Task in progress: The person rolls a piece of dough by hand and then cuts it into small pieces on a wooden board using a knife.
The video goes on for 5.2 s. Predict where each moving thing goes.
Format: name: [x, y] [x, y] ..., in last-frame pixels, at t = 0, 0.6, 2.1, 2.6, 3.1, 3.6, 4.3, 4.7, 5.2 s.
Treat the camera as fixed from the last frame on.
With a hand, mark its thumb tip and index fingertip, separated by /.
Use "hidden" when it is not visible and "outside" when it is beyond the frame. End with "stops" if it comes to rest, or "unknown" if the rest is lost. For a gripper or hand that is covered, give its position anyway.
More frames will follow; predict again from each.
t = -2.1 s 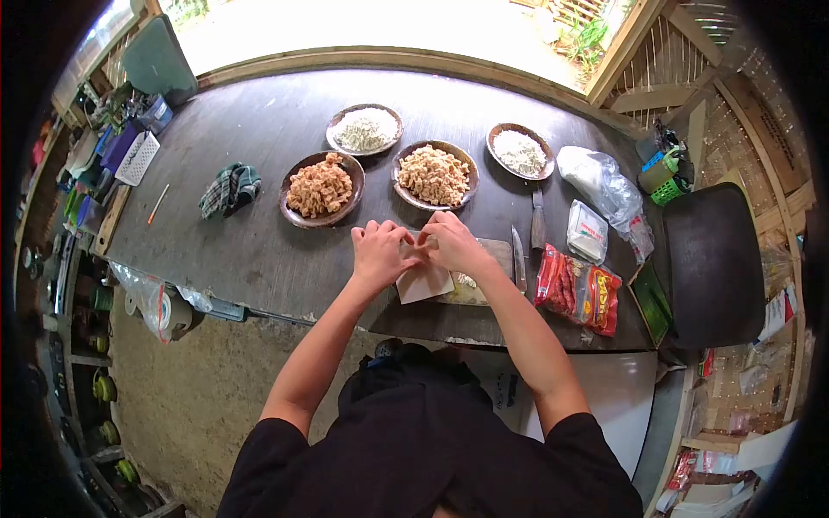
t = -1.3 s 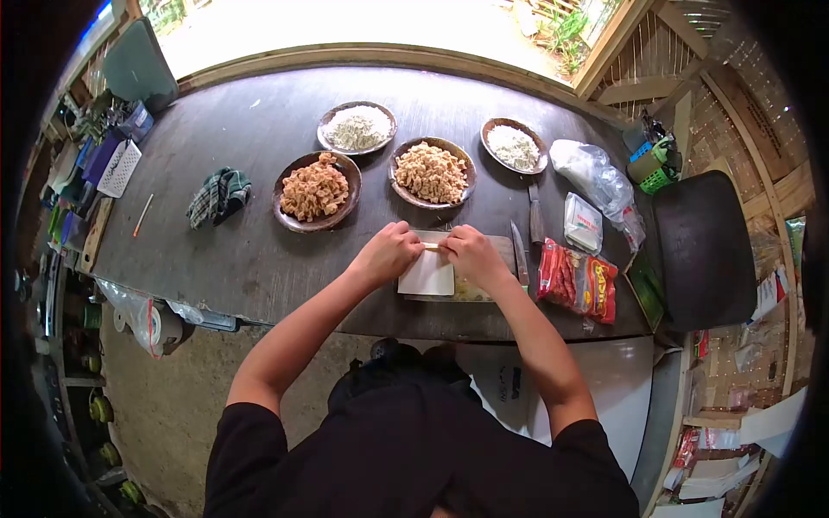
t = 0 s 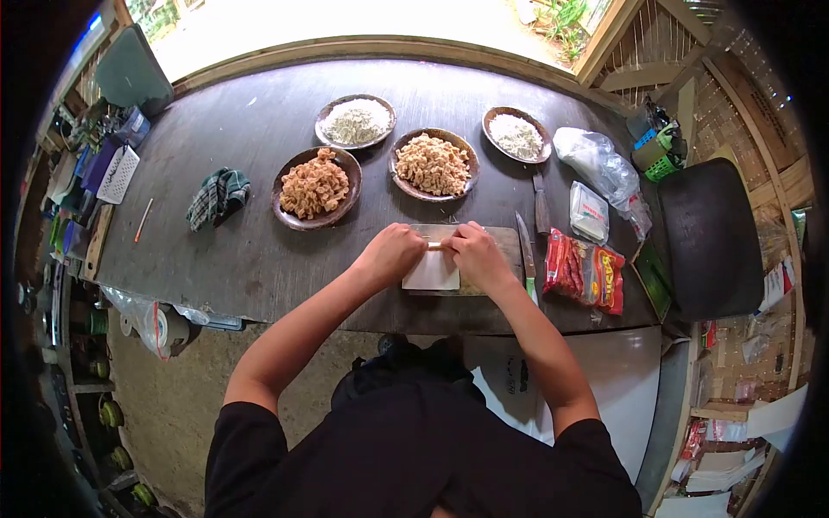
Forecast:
pale dough sheet: [433, 267] [433, 268] [434, 271] [435, 274] [438, 277] [437, 280] [447, 285] [458, 284] [473, 285]
green-handled knife: [527, 260] [527, 260] [527, 260] [527, 260] [527, 260] [527, 260] [527, 260] [527, 260] [549, 284]
left hand: [414, 254]/[413, 254] [416, 254]/[420, 253] [422, 262]/[417, 257] [424, 267]/[420, 265] [423, 279]/[425, 273] [423, 283]/[425, 276] [436, 287]/[436, 281] [449, 287]/[447, 284] [468, 289]/[466, 284]
right hand: [449, 248]/[446, 247] [452, 255]/[447, 253] [451, 266]/[449, 260] [450, 271]/[447, 263] [454, 281]/[449, 275] [450, 284]/[449, 277] [456, 302]/[453, 288] [465, 293]/[462, 287] [525, 310]/[529, 291]

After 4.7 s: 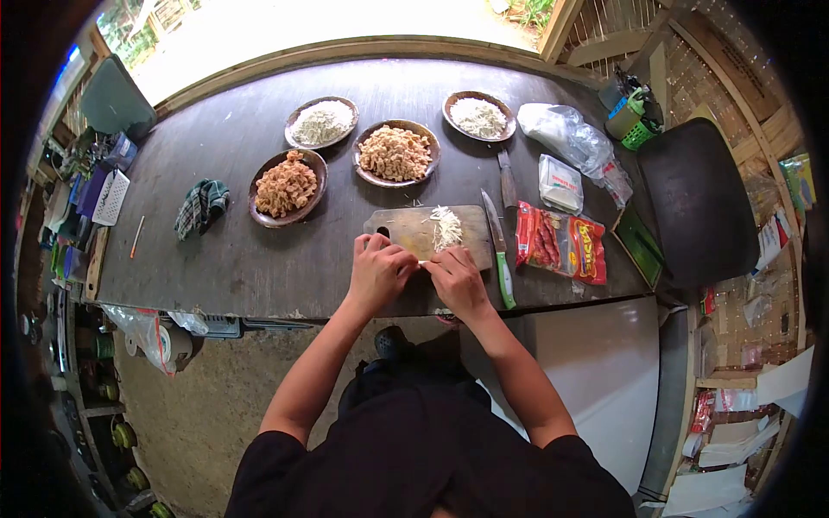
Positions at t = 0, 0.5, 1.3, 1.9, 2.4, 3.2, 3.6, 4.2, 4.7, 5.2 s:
pale dough sheet: [422, 263] [438, 262] [421, 240] stops
green-handled knife: [499, 247] [499, 247] [475, 269] [442, 276] [442, 281] [444, 270] [446, 277] [447, 278] [440, 270] [443, 277]
left hand: [414, 266]/[412, 264] [433, 267]/[430, 263] [417, 246]/[412, 247] stops
right hand: [431, 272]/[427, 265] [497, 285]/[499, 265] [482, 296]/[484, 263] [447, 308]/[447, 278] [447, 316]/[447, 287] [453, 304]/[448, 275] [456, 311]/[452, 282] [456, 310]/[452, 281] [451, 304]/[445, 276] [453, 311]/[448, 282]

